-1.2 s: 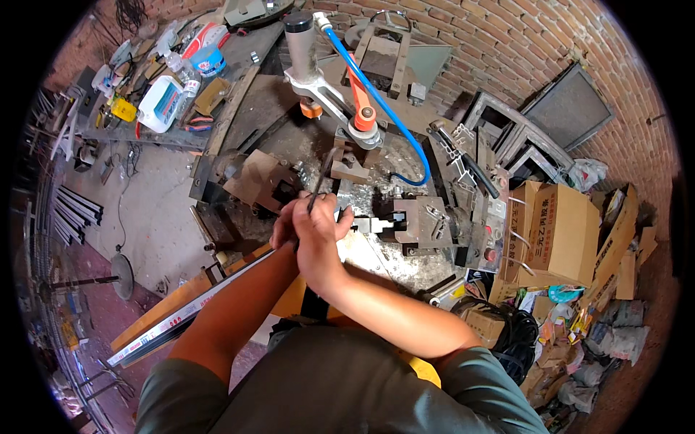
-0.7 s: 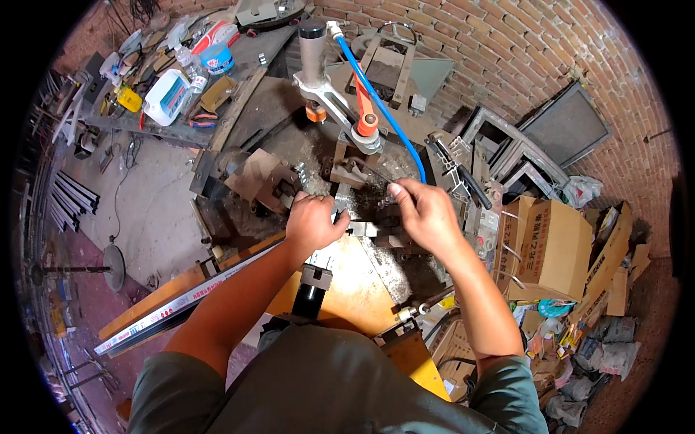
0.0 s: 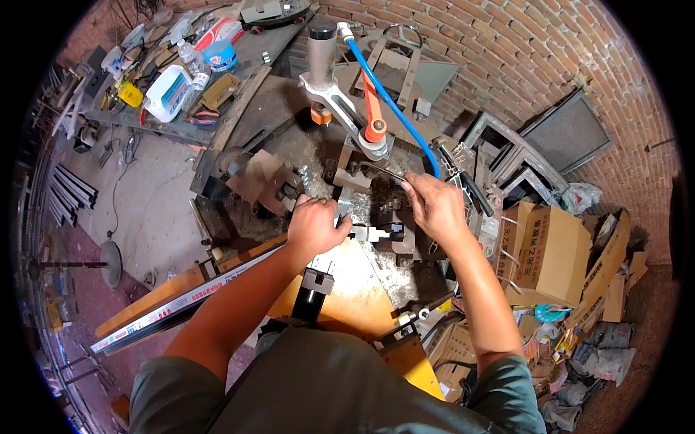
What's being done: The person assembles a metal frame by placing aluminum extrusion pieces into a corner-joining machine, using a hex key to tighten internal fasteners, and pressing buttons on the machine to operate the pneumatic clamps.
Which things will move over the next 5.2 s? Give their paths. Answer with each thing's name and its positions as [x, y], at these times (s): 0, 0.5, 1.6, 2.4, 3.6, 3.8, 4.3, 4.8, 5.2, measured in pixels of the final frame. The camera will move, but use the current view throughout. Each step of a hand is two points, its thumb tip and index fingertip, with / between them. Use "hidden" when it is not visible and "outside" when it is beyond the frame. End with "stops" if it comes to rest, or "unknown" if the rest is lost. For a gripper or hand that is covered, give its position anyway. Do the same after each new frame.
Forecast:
dark metal hex key: [389, 173] [388, 172] [387, 185] hidden [437, 233] hidden hidden hidden hidden
left hand: [348, 217]/[330, 217] [349, 217]/[330, 216] [350, 217]/[333, 216] [339, 217]/[324, 215] [329, 210]/[309, 212] stops
right hand: [405, 186]/[408, 180] [406, 183]/[408, 176] [394, 181]/[403, 204] [390, 190]/[397, 196] [435, 236]/[426, 227] [485, 255]/[483, 247] [474, 254]/[464, 252] [469, 269]/[475, 262] [477, 261]/[484, 249]

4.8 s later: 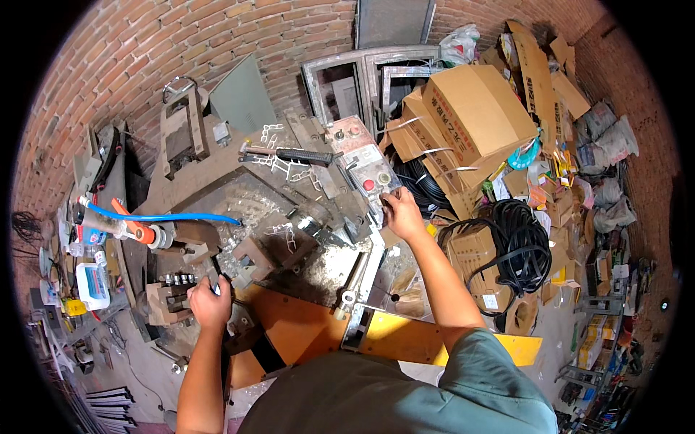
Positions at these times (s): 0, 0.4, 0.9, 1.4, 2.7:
right hand: [385, 208]/[385, 196] [384, 196]/[381, 180] [376, 170]/[375, 161] [344, 140]/[344, 130] [422, 225]/[422, 214]

